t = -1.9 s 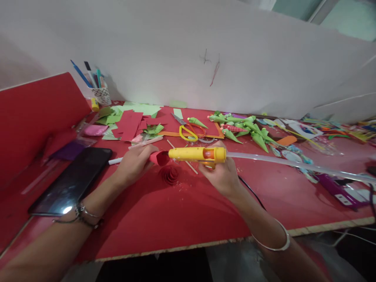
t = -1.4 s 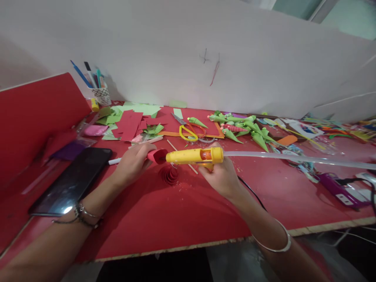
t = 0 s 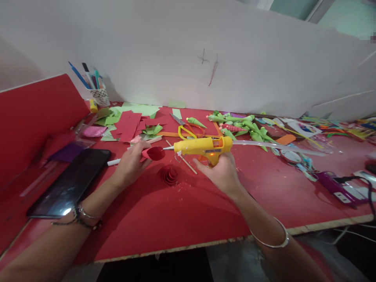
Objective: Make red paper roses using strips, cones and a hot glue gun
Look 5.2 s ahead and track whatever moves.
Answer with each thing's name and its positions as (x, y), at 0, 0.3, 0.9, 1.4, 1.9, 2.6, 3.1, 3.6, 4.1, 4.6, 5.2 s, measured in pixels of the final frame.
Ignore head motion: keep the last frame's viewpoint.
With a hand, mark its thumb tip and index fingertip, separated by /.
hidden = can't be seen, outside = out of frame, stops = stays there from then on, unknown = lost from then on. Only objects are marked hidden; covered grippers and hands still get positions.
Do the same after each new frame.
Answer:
red paper cone: (153, 154) (152, 151) (150, 148) (150, 146) (149, 145) (144, 142) (146, 142) (147, 143) (149, 144) (156, 150) (160, 154)
layered red paper rose: (170, 175) (170, 175) (170, 175) (170, 175) (170, 175) (170, 175) (169, 178) (169, 175) (172, 175) (179, 165) (175, 147)
left hand: (152, 155)/(151, 150) (151, 154)/(151, 148) (150, 152)/(149, 145) (149, 151)/(148, 145) (150, 151)/(148, 148) (148, 148)/(147, 144) (148, 149)/(146, 146) (149, 150)/(147, 149) (150, 151)/(149, 148) (156, 158)/(158, 148) (162, 162)/(165, 155)
right hand: (195, 158)/(200, 151) (196, 158)/(201, 151) (204, 152)/(209, 144) (209, 154)/(210, 145) (211, 160)/(212, 153) (179, 194)/(171, 158) (167, 189)/(159, 176) (168, 184)/(162, 175) (171, 183)/(164, 177) (177, 175)/(168, 164) (173, 155)/(164, 144)

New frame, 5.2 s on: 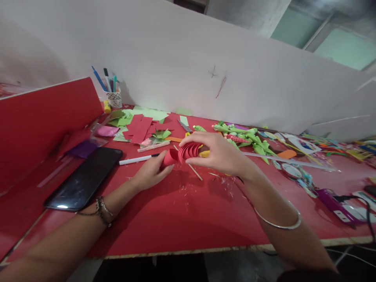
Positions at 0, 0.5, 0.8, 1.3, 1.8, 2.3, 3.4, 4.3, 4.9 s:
red paper cone: (170, 157) (171, 158) (161, 146) (166, 151) (169, 152) (169, 153) (169, 152) (172, 156) (174, 162)
layered red paper rose: (189, 152) (188, 150) (191, 154) (188, 164) (188, 165) (186, 164) (182, 162) (185, 163) (187, 153)
left hand: (172, 165)/(174, 159) (172, 166)/(174, 160) (168, 155)/(167, 155) (173, 160)/(174, 162) (177, 162)/(175, 166) (177, 163)/(173, 167) (177, 163)/(179, 158) (179, 166)/(180, 162) (180, 170)/(178, 174)
right hand: (188, 159)/(180, 149) (187, 157)/(180, 149) (188, 161)/(182, 151) (184, 169)/(180, 162) (184, 171)/(179, 162) (184, 170)/(178, 165) (175, 170)/(175, 152) (180, 167)/(177, 161) (183, 157)/(180, 149)

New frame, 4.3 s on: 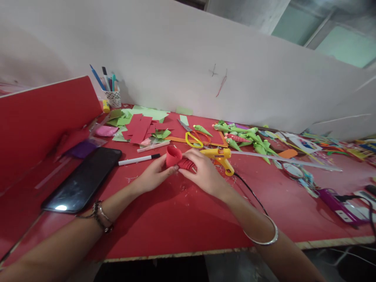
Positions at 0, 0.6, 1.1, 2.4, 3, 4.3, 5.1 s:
red paper cone: (173, 156) (175, 162) (175, 163) (171, 165) (171, 166) (167, 174) (168, 178)
layered red paper rose: (186, 164) (188, 153) (185, 156) (186, 159) (184, 161) (174, 171) (175, 176)
left hand: (179, 166)/(181, 162) (181, 171)/(178, 175) (179, 171)/(180, 171) (177, 172)/(179, 169) (177, 172)/(180, 170) (175, 182)/(168, 182) (178, 186)/(170, 185)
right hand: (181, 168)/(178, 161) (184, 157)/(180, 149) (183, 159)/(176, 153) (183, 162)/(178, 160) (180, 164)/(176, 159) (182, 169)/(174, 163) (182, 171)/(174, 169)

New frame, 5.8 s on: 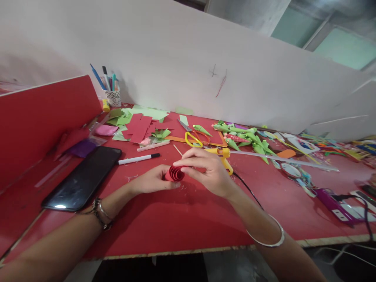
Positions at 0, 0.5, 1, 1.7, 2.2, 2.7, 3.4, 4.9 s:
red paper cone: (169, 175) (171, 175) (179, 171) (184, 168) (183, 172) (180, 169) (173, 166) (171, 168)
layered red paper rose: (176, 173) (174, 171) (178, 161) (178, 161) (181, 166) (179, 164) (173, 160) (171, 162)
left hand: (180, 185)/(174, 184) (180, 185)/(178, 181) (183, 185)/(187, 179) (178, 170)/(177, 146) (181, 176)/(181, 146) (182, 173)/(177, 144) (176, 174)/(177, 158) (173, 180)/(177, 161)
right hand: (184, 169)/(174, 166) (176, 187)/(175, 149) (179, 175)/(176, 168) (178, 174)/(176, 163) (176, 176)/(173, 168) (174, 177)/(173, 170) stops

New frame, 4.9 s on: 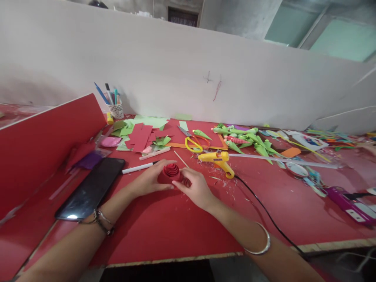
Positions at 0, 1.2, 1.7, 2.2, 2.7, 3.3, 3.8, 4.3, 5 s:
red paper cone: (172, 175) (179, 182) (179, 180) (176, 178) (185, 174) (185, 184) (181, 182) (179, 185) (174, 179)
layered red paper rose: (172, 169) (180, 178) (179, 176) (176, 174) (186, 161) (184, 166) (178, 166) (176, 170) (171, 167)
left hand: (174, 186)/(177, 167) (170, 177)/(170, 176) (172, 177)/(172, 174) (169, 169)/(167, 169) (171, 171)/(171, 163) (167, 171)/(163, 172) (182, 188)/(185, 190) (182, 191)/(182, 194) (179, 181)/(183, 181)
right hand: (174, 183)/(173, 178) (184, 180)/(177, 170) (185, 180)/(179, 174) (184, 182)/(182, 180) (177, 189)/(167, 188) (185, 203)/(171, 211) (182, 204)/(177, 206) (180, 207)/(174, 213) (172, 196)/(162, 211)

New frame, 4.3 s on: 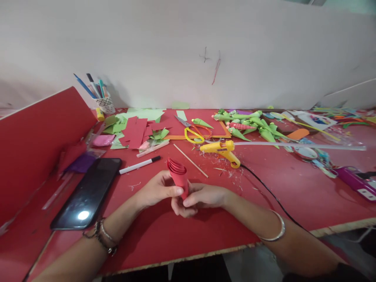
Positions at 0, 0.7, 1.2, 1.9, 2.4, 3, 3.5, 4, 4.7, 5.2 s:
yellow hot glue gun: (220, 148) (220, 148) (220, 148) (220, 148) (220, 148) (220, 148) (247, 153) (244, 142) stops
red paper cone: (181, 183) (176, 177) (176, 173) (173, 173) (167, 163) (169, 164) (172, 166) (167, 163) stops
layered red paper rose: (177, 167) (171, 164) (172, 160) (171, 164) (167, 155) (172, 159) (175, 161) (170, 157) (172, 160) (172, 161)
left hand: (185, 191)/(186, 193) (181, 180)/(186, 178) (186, 184)/(196, 177) (183, 177)/(180, 187) (175, 168)/(170, 175) (175, 169)/(166, 175) (176, 171)/(168, 175) (171, 168)/(164, 175) stops
right hand: (185, 207)/(179, 214) (174, 196)/(165, 212) (174, 195)/(165, 209) (174, 186)/(175, 196) (187, 193)/(181, 191) (227, 159)/(225, 151) (250, 162)/(247, 158) (250, 198)/(242, 186) (192, 122)/(193, 120) (219, 110)/(221, 107)

